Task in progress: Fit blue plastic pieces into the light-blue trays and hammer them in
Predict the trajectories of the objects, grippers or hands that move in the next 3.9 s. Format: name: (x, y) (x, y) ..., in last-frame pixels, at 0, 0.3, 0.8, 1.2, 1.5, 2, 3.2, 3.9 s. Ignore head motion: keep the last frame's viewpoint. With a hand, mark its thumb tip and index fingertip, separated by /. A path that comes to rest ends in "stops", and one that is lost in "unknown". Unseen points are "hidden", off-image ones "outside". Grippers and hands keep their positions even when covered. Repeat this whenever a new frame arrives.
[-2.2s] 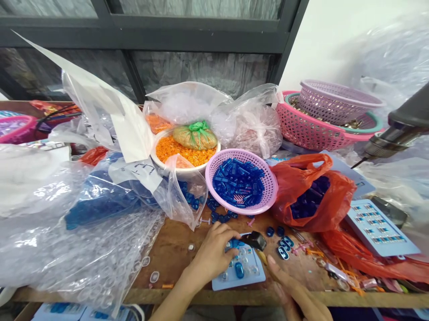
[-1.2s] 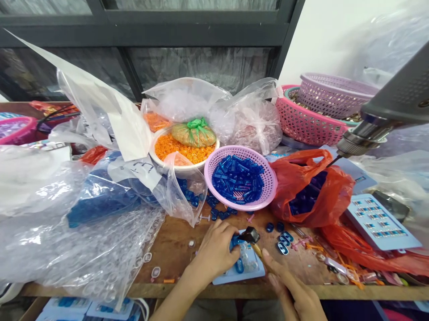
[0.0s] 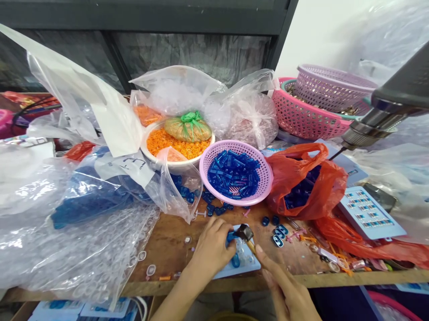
hammer with wooden handle: (251, 245) (252, 243) (260, 231) (273, 245) stops
light-blue tray with blue pieces: (234, 256) (234, 254) (230, 251) (226, 243) (222, 235) (222, 235) (226, 250) (228, 252)
red plastic bag of dark blue pieces: (306, 185) (306, 185) (306, 185) (306, 185) (298, 184) (302, 160) (299, 180) (299, 180)
right hand: (269, 277)/(260, 250) (267, 274)/(260, 247) (278, 257)/(266, 234) (287, 226)/(290, 212) (294, 195)/(327, 181) (297, 168)/(310, 161) (262, 243)/(255, 241) (258, 248)/(250, 249)

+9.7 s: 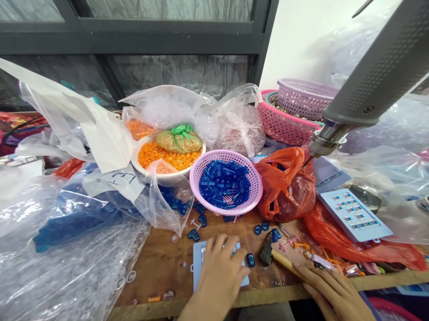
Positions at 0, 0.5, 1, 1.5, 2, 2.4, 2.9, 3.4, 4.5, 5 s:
hammer with wooden handle: (287, 264) (287, 261) (281, 258) (317, 277) stops
long blue plastic piece: hidden hidden hidden hidden (231, 245) (233, 257) stops
left hand: (243, 265)/(245, 251) (261, 268)/(257, 253) (188, 237)/(198, 228) (188, 231)/(195, 229) (219, 252)/(226, 247) (216, 259)/(235, 245) (220, 253)/(238, 250) (224, 257)/(236, 255) stops
right hand: (308, 285)/(295, 266) (302, 274)/(291, 256) (285, 250)/(271, 240) (213, 191)/(211, 190) (243, 253)/(239, 256) (242, 270)/(236, 266) (246, 271)/(236, 269) (239, 267)/(235, 260) (238, 268)/(235, 275) (239, 263)/(235, 270)

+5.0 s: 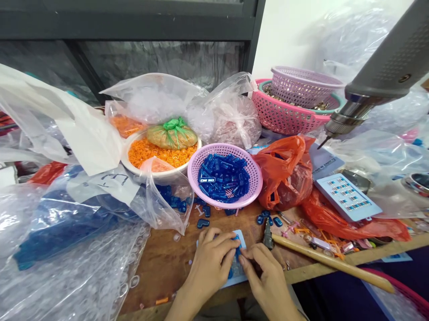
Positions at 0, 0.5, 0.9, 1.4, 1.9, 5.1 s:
left hand: (232, 249)/(241, 245) (230, 251)/(241, 246) (229, 251)/(241, 245) (224, 281)/(230, 236) (219, 295)/(217, 247) (218, 269)/(215, 257)
right hand: (245, 255)/(242, 262) (244, 255)/(247, 269) (242, 253)/(249, 265) (244, 258)/(243, 249) (238, 249)/(239, 236) unknown

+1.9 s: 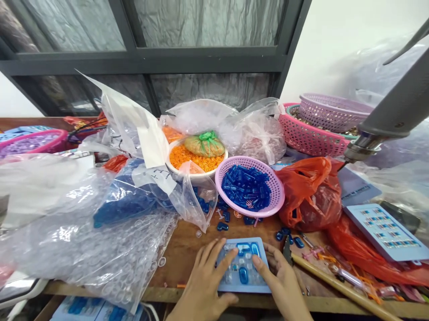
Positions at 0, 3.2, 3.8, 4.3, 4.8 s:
light-blue tray with blue pieces: (243, 265) (238, 256) (237, 257) (237, 259) (243, 260)
left hand: (232, 297)/(236, 248) (236, 267)/(234, 256) (234, 267)/(233, 260) (230, 271)/(231, 263) (231, 283)/(246, 241)

